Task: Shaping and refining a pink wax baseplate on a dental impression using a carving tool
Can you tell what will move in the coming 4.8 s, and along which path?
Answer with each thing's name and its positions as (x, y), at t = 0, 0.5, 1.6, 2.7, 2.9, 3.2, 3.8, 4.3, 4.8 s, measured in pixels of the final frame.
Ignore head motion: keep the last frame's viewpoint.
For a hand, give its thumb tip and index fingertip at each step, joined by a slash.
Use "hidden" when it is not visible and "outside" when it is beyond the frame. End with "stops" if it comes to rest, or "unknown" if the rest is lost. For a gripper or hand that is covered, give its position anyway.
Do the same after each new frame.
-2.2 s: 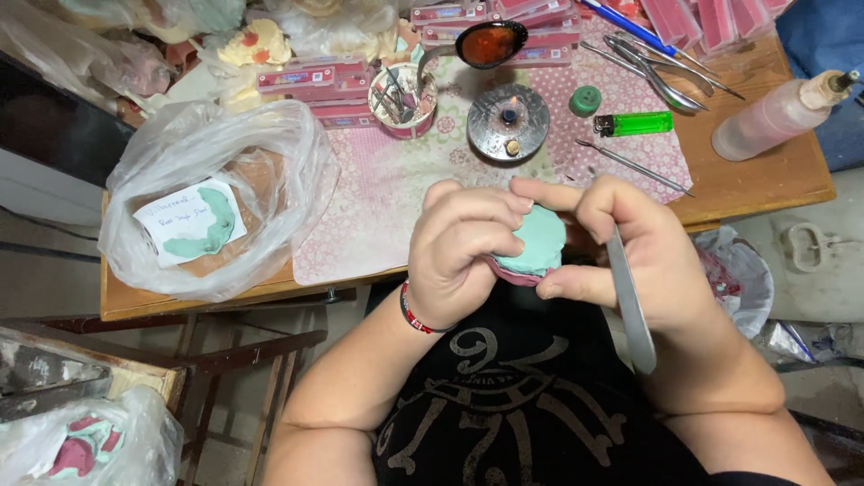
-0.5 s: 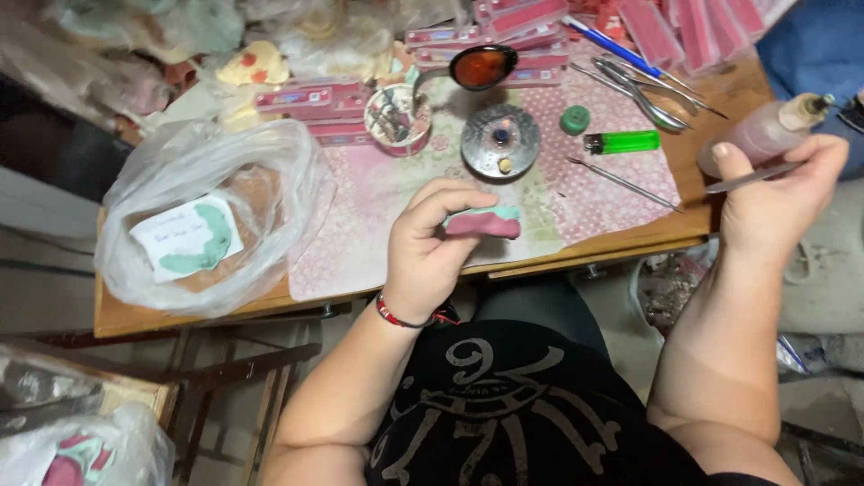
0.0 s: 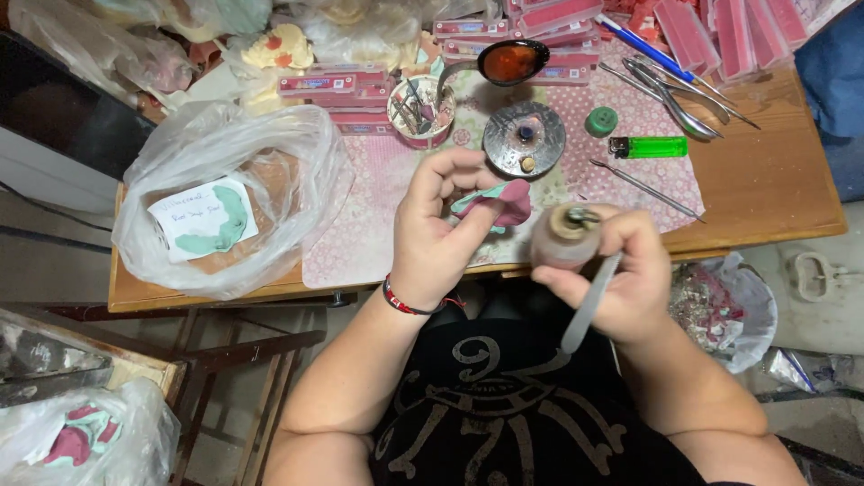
green dental cast with pink wax baseplate: (497, 205) (496, 207) (510, 214) (508, 219) (509, 219) (504, 223) (510, 244) (506, 248) (507, 251)
flat-handled metal carving scalpel: (593, 294) (583, 291) (636, 291) (749, 229) (789, 192) (826, 220) (641, 269) (623, 278) (619, 282)
plastic squeeze-bottle alcohol torch: (566, 236) (551, 234) (608, 228) (753, 158) (793, 135) (778, 138) stops
left hand: (497, 202)/(479, 164) (502, 206)/(453, 160) (513, 210)/(516, 186) (507, 214)/(511, 200) (506, 214)/(509, 200) (498, 219)/(507, 194) (507, 230)/(524, 218) (509, 233)/(528, 212) (503, 236)/(521, 216)
right hand: (542, 277)/(604, 251) (529, 265)/(597, 259) (580, 265)/(646, 247) (706, 183)/(784, 188) (750, 148)/(828, 163) (795, 148)/(862, 125) (587, 252)/(593, 237) (557, 260)/(574, 256) (538, 258)/(566, 268)

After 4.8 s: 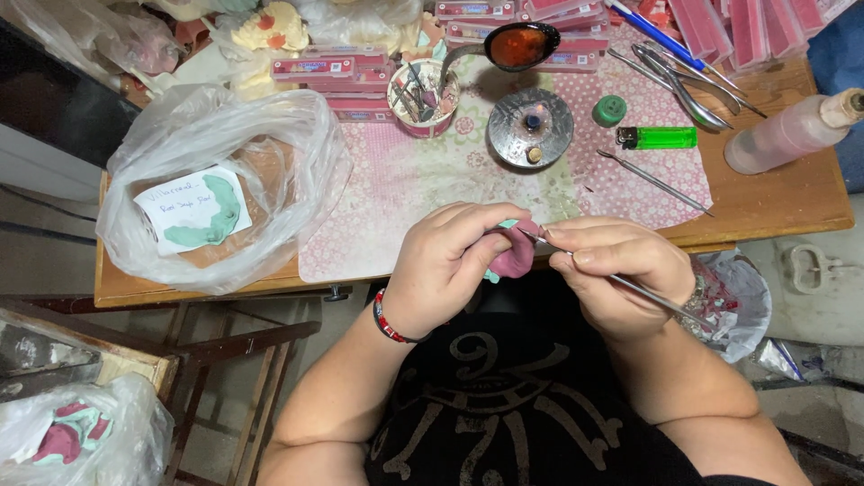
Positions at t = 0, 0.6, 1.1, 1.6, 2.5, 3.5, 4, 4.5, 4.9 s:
green dental cast with pink wax baseplate: (510, 250) (504, 243) (503, 240) (495, 239) (508, 243) (522, 262) (505, 250) (535, 244) (536, 251)
flat-handled metal carving scalpel: (626, 282) (613, 283) (613, 298) (609, 302) (604, 276) (824, 317) (845, 215) (653, 284) (634, 258)
left hand: (506, 235)/(526, 214) (514, 239)/(523, 216) (495, 230)/(504, 207) (480, 226)/(486, 203) (506, 229)/(507, 211) (516, 248)/(515, 240) (501, 247)/(494, 219) (536, 243)/(532, 230) (528, 240)/(541, 240)
right hand: (542, 257)/(571, 267) (540, 251)/(565, 263) (541, 259)/(567, 268) (540, 268)/(561, 278) (529, 239)/(569, 247) (805, 274)/(817, 278) (777, 146)/outside (568, 287)/(616, 253) (553, 273)/(589, 238)

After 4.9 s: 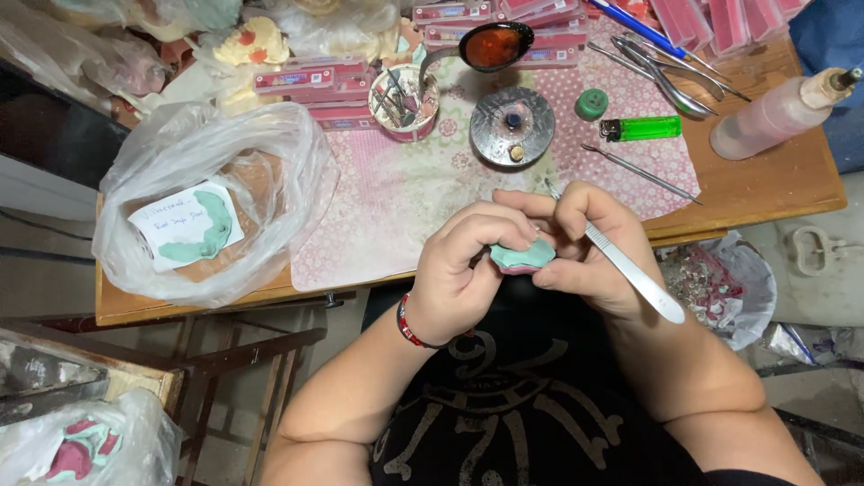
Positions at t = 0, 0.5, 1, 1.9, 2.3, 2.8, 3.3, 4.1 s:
green dental cast with pink wax baseplate: (521, 254) (519, 253) (494, 226) (496, 199) (495, 199) (491, 198) (494, 200) (502, 225)
flat-handled metal carving scalpel: (618, 257) (680, 253) (782, 178) (593, 278) (590, 281) (592, 279) (596, 281) (816, 195)
plastic squeeze-bottle alcohol torch: (778, 116) (778, 116) (777, 116) (533, 233) (533, 232) (535, 229) (541, 229) (798, 127)
left hand: (512, 244)/(523, 243) (519, 250)/(540, 238) (503, 219)/(497, 200) (493, 235)/(455, 153) (494, 236)/(452, 154) (491, 236)/(449, 154) (492, 238)/(453, 158) (492, 230)/(495, 190)
right hand: (539, 275)/(574, 238) (624, 205)/(601, 214) (735, 133)/(813, 144) (526, 268)/(585, 251) (524, 262)/(586, 256) (527, 256)/(587, 256) (534, 251)/(594, 259) (777, 140)/(827, 115)

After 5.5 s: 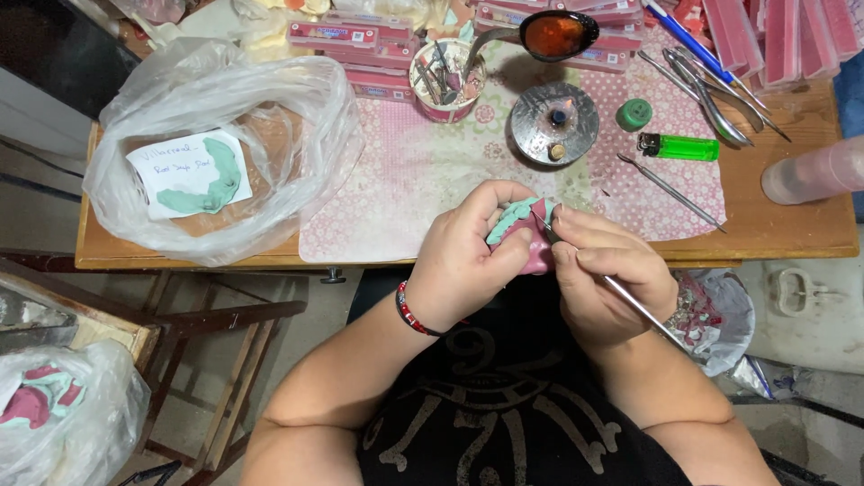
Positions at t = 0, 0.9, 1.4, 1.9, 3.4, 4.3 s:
green dental cast with pink wax baseplate: (527, 232) (517, 229) (513, 228) (507, 225) (509, 232) (490, 230)
flat-handled metal carving scalpel: (621, 292) (605, 291) (606, 295) (597, 306) (658, 247) (716, 298)
left hand: (524, 235)/(532, 198) (518, 232)/(525, 197) (512, 227)/(517, 192) (509, 227)/(514, 187) (513, 222)/(514, 193) (488, 217)/(488, 194)
right hand: (548, 240)/(578, 260) (544, 239)/(566, 258) (539, 247)/(562, 267) (525, 256)/(553, 279) (598, 211)/(599, 201) (701, 212)/(765, 231)

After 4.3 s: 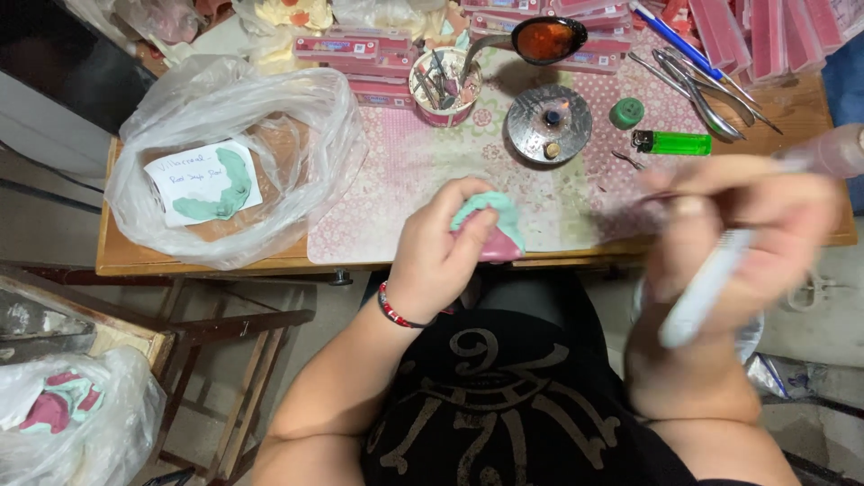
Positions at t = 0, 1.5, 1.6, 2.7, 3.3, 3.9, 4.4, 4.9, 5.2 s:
green dental cast with pink wax baseplate: (490, 227) (510, 200) (510, 198) (504, 218) (508, 230) (511, 239) (512, 241) (505, 242) (503, 247)
flat-handled metal carving scalpel: (707, 281) (643, 297) (616, 289) (796, 231) (854, 293) (642, 297) (623, 305) (626, 295) (636, 290)
plastic squeeze-bottle alcohol torch: (823, 154) (622, 225) (581, 234) (815, 156) (818, 146) stops
left hand: (488, 214)/(488, 193) (479, 168)/(502, 159) (468, 167)/(498, 159) (514, 218)/(493, 193) (519, 218)/(519, 206) (522, 226)/(532, 211) (523, 225)/(532, 208) (513, 224)/(524, 211) (514, 233)/(524, 219)
right hand: (688, 199)/(751, 215) (579, 256)/(651, 256) (552, 265)/(625, 265) (764, 176)/(840, 201) outside/(860, 192) (560, 256)/(574, 247) (548, 256)/(568, 272) (552, 255)/(569, 268) (556, 258)/(579, 267)

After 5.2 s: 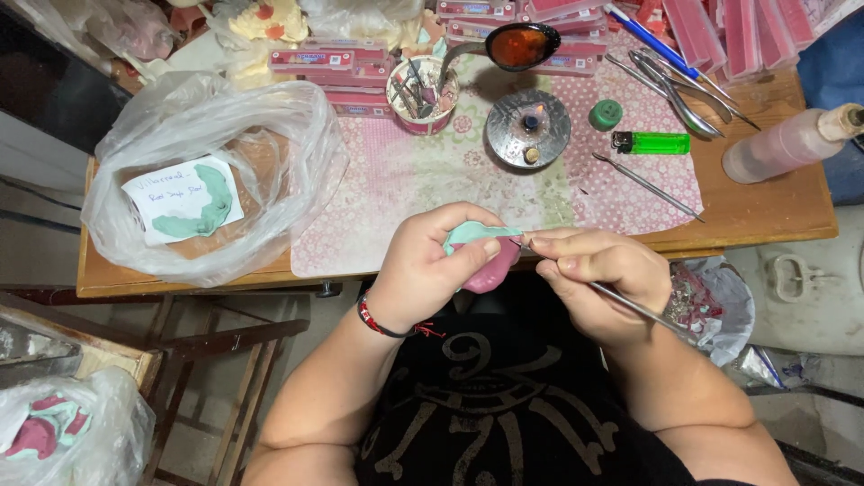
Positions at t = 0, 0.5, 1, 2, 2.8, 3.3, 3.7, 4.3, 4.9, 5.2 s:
green dental cast with pink wax baseplate: (483, 255) (491, 266) (493, 269) (488, 248) (503, 232) (485, 242) (458, 240) (480, 207) (467, 195) (467, 195)
flat-handled metal carving scalpel: (614, 294) (610, 289) (617, 297) (572, 293) (606, 306) (781, 332) (702, 260) (626, 102) stops
left hand: (493, 241)/(503, 226) (503, 252)/(507, 232) (507, 255)/(512, 232) (493, 229)/(501, 216) (487, 231)/(493, 229) (494, 243)/(489, 213) (464, 235)/(446, 214) (466, 207)/(466, 164) (453, 197)/(435, 156) (448, 201)/(436, 164)
right hand: (535, 264)/(558, 273) (552, 273)/(576, 276) (556, 277)/(584, 281) (515, 238)/(557, 273) (593, 234)/(621, 255) (769, 304)/(797, 305) (735, 233)/(763, 224) (686, 91)/(669, 76) (698, 76)/(690, 72) (704, 78)/(702, 63)

